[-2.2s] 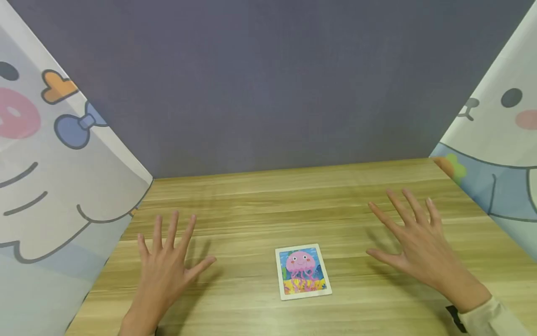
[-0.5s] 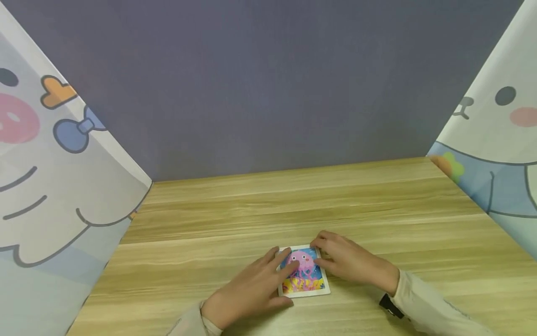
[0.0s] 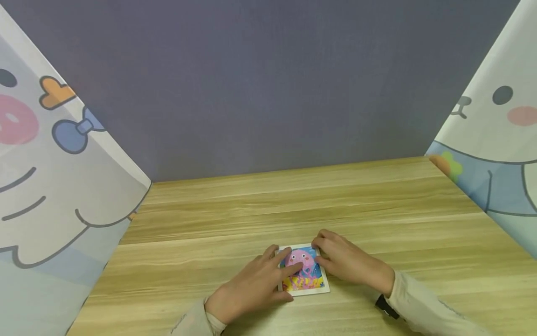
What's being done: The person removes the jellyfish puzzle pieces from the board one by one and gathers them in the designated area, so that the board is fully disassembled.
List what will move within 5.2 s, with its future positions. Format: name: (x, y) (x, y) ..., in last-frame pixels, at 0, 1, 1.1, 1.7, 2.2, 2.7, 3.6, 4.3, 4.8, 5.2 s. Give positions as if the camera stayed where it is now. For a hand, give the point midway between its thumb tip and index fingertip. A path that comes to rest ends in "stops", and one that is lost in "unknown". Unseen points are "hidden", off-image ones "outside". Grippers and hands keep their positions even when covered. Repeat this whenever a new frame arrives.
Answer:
blue and pink corner puzzle piece: (310, 252) (311, 252) (311, 252) (311, 253) (312, 252) (310, 251) (324, 231) (354, 215) (366, 211) (377, 216)
left hand: (299, 289) (298, 288) (299, 288) (299, 289) (301, 290) (300, 289) (300, 290) (287, 295) stops
right hand: (315, 259) (314, 262) (313, 258) (315, 262) (313, 259) (311, 256) (327, 235) (357, 217) (370, 212) (382, 216)

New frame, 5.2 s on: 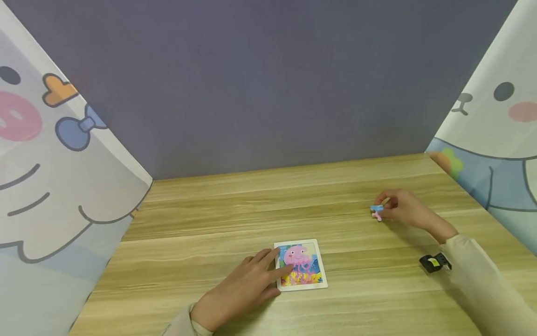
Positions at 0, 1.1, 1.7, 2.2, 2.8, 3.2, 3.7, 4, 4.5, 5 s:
right hand: (382, 213) (385, 217) (382, 211) (349, 216) (312, 234) (302, 249) (301, 253) (301, 253) (300, 251) (297, 245)

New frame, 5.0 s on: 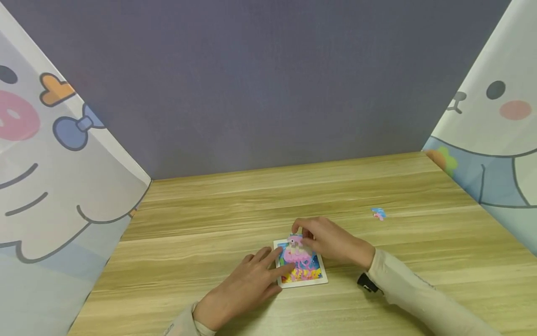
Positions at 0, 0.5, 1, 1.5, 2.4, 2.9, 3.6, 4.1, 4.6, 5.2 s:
pink puzzle piece with jellyfish eyes: (295, 240) (302, 231) (316, 226) (333, 216) (354, 206) (355, 212) stops
right hand: (297, 243) (304, 235) (319, 228) (337, 218) (361, 207) (361, 213) (362, 214) (362, 215) (359, 211) (329, 217)

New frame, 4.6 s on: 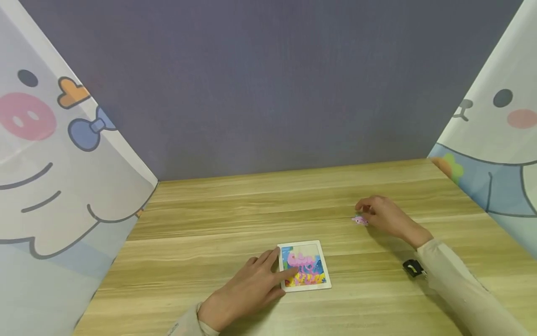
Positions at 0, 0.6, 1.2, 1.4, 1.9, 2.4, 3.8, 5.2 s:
mostly blue corner puzzle piece: (287, 251) (287, 251) (287, 251) (287, 251) (287, 253) (287, 252) (284, 252) (325, 213)
right hand: (363, 215) (333, 221) (300, 239) (291, 246) (286, 255) (289, 256) (283, 257) (327, 215)

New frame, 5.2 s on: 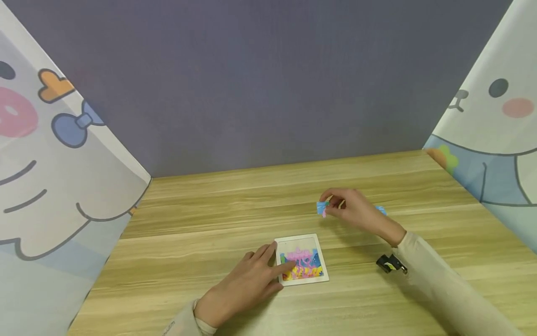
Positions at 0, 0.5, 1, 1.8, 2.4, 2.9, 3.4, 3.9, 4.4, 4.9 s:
mostly blue corner puzzle piece: (322, 208) (333, 204) (337, 207) (337, 213) stops
right hand: (325, 210) (336, 204) (341, 209) (340, 214) (341, 215) (338, 210) (321, 226) (311, 259) stops

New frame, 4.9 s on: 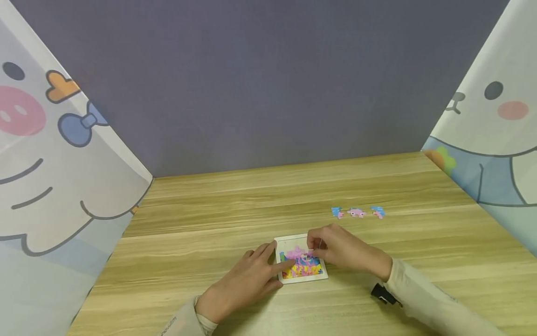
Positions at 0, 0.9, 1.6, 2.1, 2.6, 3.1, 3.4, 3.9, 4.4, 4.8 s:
pink and dark blue edge puzzle piece: (313, 253) (320, 243) (345, 240) (367, 232) (375, 232) (384, 229) stops
right hand: (313, 259) (320, 245) (347, 244) (371, 237) (381, 234) (390, 230) (390, 229) (390, 229) (388, 230) (381, 227)

